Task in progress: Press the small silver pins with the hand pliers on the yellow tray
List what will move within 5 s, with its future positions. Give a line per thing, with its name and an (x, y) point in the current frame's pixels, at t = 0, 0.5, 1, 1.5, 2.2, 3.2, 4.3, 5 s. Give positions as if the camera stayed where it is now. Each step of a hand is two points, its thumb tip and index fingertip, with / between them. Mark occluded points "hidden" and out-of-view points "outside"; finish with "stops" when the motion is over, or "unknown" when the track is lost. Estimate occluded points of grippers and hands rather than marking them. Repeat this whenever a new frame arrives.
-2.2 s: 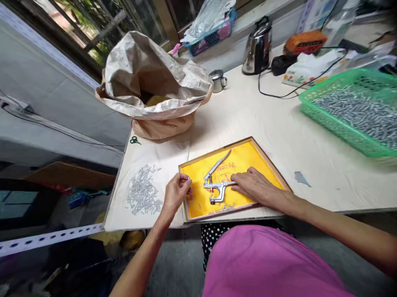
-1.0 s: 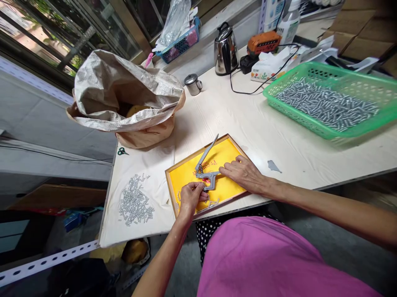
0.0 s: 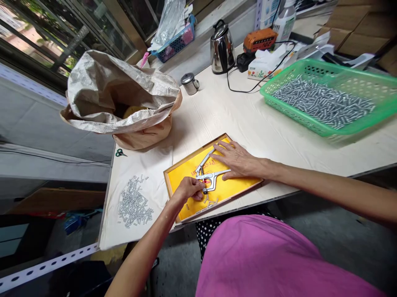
left hand: (211, 185)/(204, 190) (211, 184)/(205, 189) (208, 182)/(202, 174) (216, 175)/(212, 168) (200, 153)/(200, 158) (149, 180)/(152, 182) (140, 184)/(144, 184) (151, 192)/(156, 193)
right hand: (223, 178)/(211, 156) (219, 174)/(211, 153) (219, 174)/(218, 160) (219, 170)/(220, 164) (219, 169)/(219, 172) (221, 173)/(224, 176) stops

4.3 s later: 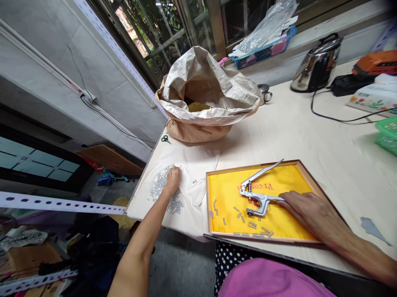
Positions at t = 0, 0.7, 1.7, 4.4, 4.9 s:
silver hand pliers: (261, 195) (260, 195) (274, 196) hidden hidden
left hand: (178, 172)/(180, 173) (187, 185)/(190, 187) (257, 206)/(248, 207) unknown
right hand: (281, 205)/(282, 205) (283, 204)/(282, 206) (289, 200)/(285, 204) unknown

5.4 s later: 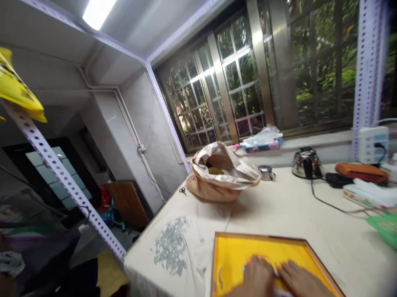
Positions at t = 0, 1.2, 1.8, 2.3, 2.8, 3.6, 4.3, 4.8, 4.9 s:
silver hand pliers: (277, 276) (254, 263) (242, 243) stops
yellow tray with wooden rim: (270, 268) (270, 268) (270, 268) (270, 268) (270, 268) (270, 268) (270, 268) (275, 272) (278, 275)
white cloth: (177, 246) (177, 246) (181, 237) (181, 242) (183, 239) (182, 239) (185, 236) stops
left hand: (291, 290)/(277, 272) (202, 237)/(204, 238) (205, 235)/(202, 238) (194, 258)/(194, 263) (204, 270)/(207, 274) (217, 285)/(224, 281) (211, 283)/(219, 277) (208, 291)/(208, 290) (204, 294)/outside

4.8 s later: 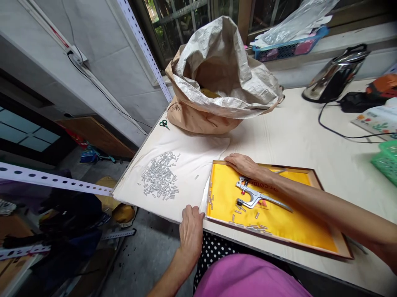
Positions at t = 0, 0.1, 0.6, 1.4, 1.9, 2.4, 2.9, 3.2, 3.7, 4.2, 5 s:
yellow tray with wooden rim: (272, 205) (275, 206) (257, 204) (256, 203) (251, 196) stops
left hand: (198, 213)/(198, 211) (195, 215)/(197, 216) (199, 219)/(202, 223) (208, 205)/(218, 191) (210, 191)/(212, 193) (231, 189)/(225, 191) (234, 192)/(228, 194) (233, 196)/(228, 199) (233, 196)/(229, 199) (233, 196)/(229, 199) (237, 194)/(228, 197)
right hand: (227, 162)/(228, 167) (228, 162)/(229, 167) (219, 160)/(220, 164) (258, 179)/(260, 182) (252, 197)/(254, 197) (248, 193)/(252, 197) (251, 196)/(252, 198) (251, 196)/(252, 197) (252, 198)/(250, 169) (253, 198)/(253, 176) (256, 198)/(253, 200)

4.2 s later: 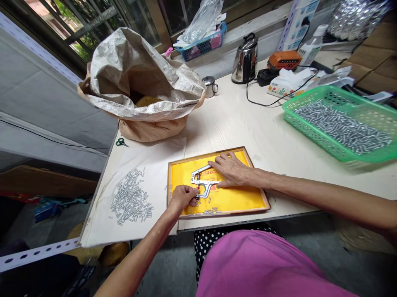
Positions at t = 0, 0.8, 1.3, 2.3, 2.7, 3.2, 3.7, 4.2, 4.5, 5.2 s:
silver hand pliers: (207, 181) (206, 180) (206, 180) (216, 178) (216, 182) stops
left hand: (201, 190)/(197, 195) (202, 187)/(197, 193) (197, 188)/(198, 190) (199, 186)/(201, 189) (206, 185)/(201, 188) (210, 189)/(207, 194) (208, 192)/(207, 196) (214, 195)/(207, 199) (214, 195)/(207, 199) (216, 190)/(213, 171)
right hand: (216, 185)/(211, 165) (218, 184)/(217, 186) (220, 186)/(218, 188) (234, 183)/(231, 187) (233, 186)/(229, 189) (230, 186)/(228, 188) (230, 186)/(228, 188) (228, 189)/(226, 184) (228, 190)/(219, 164) (219, 183)/(209, 171)

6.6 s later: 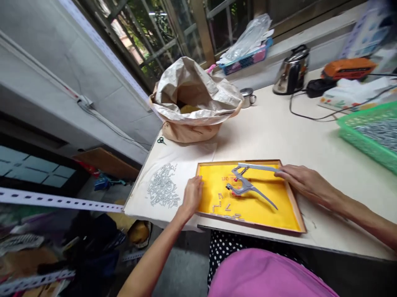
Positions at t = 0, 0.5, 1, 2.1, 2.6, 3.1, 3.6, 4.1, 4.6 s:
silver hand pliers: (247, 184) (244, 186) (233, 182) (227, 177) stops
small silver pin: hidden hidden (175, 165) (217, 181) (217, 182) (218, 184) stops
left hand: (199, 183)/(203, 178) (181, 177)/(184, 177) (175, 169)/(177, 171) (219, 182)/(216, 183) (218, 183)/(217, 185) (222, 184)/(217, 184) stops
right hand: (278, 174)/(275, 177) (276, 181)/(269, 180) (254, 168)/(256, 172) (239, 159)/(245, 160) (238, 158)/(244, 160) (238, 158)/(242, 158) (241, 159)/(237, 158) (236, 191)/(231, 160) (239, 185)/(232, 160)

